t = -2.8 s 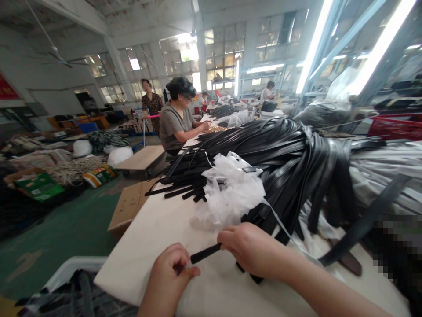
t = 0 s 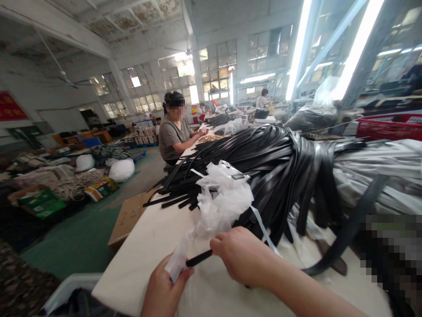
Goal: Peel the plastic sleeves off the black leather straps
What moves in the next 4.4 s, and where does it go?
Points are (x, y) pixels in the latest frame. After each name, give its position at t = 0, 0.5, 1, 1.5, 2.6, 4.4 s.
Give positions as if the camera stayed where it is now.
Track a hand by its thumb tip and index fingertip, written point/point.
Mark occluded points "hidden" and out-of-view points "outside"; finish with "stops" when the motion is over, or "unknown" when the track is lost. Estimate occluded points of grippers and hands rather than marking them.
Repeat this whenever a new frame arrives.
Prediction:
black leather strap: (297, 274) (299, 275) (297, 266) (298, 268) (264, 232) (206, 243)
clear plastic sleeve: (179, 258) (197, 252) (191, 249) (197, 259) (136, 283) (135, 254)
left hand: (191, 265)/(187, 259) (198, 270)/(203, 281) (178, 287)/(184, 262) (196, 277)/(196, 300) (190, 249)/(192, 266) (194, 248)/(183, 234)
right hand: (225, 257)/(222, 258) (221, 271)/(217, 270) (212, 260)/(219, 262) (210, 277)/(217, 277) (211, 254)/(219, 255) (224, 248)/(226, 253)

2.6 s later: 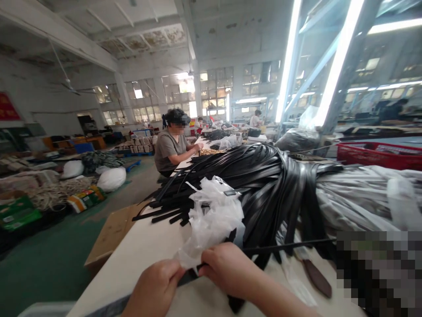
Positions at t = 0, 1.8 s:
black leather strap: (254, 251) (196, 262)
clear plastic sleeve: (119, 306) (122, 273)
left hand: (180, 268)/(181, 288) (184, 268)/(173, 251)
right hand: (200, 275)/(208, 275) (214, 267)/(216, 273)

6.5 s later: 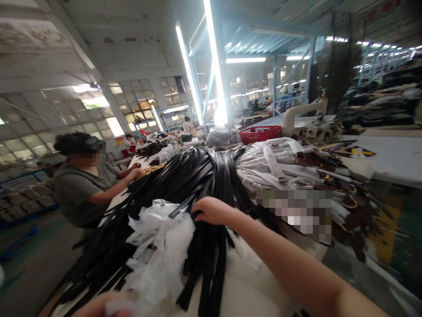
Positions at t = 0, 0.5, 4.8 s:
black leather strap: (206, 201) (200, 202) (287, 243)
right hand: (197, 220)/(193, 216) (201, 201)/(199, 205) (197, 279)/(202, 283)

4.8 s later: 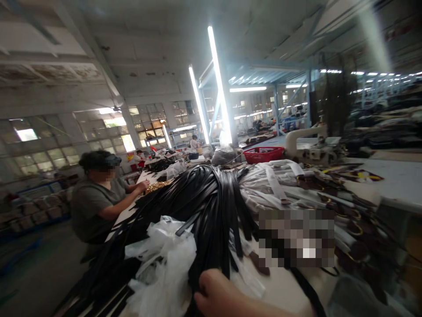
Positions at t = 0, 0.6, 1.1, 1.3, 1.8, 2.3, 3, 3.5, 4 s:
black leather strap: (290, 267) hidden hidden hidden outside outside outside outside hidden

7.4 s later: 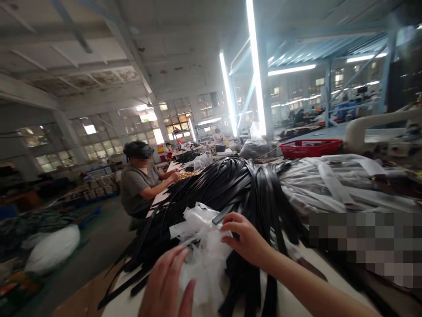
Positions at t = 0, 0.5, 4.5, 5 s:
left hand: (188, 276)/(187, 252) (226, 233)/(230, 238) unknown
right hand: (222, 238)/(220, 234) (234, 224)/(233, 230) (249, 209)/(254, 217) (257, 240)/(277, 244)

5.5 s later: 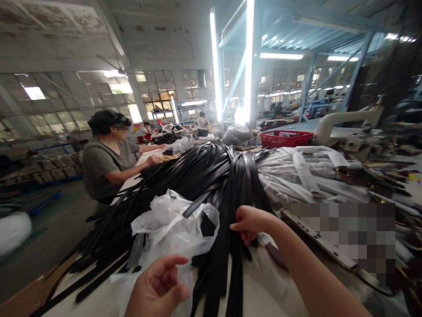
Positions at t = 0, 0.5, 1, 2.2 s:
clear plastic sleeve: hidden (183, 265) (192, 261) (180, 295)
right hand: (226, 231)/(240, 231) (227, 194)/(238, 201) (211, 269)/(228, 272) (216, 207)/(213, 215)

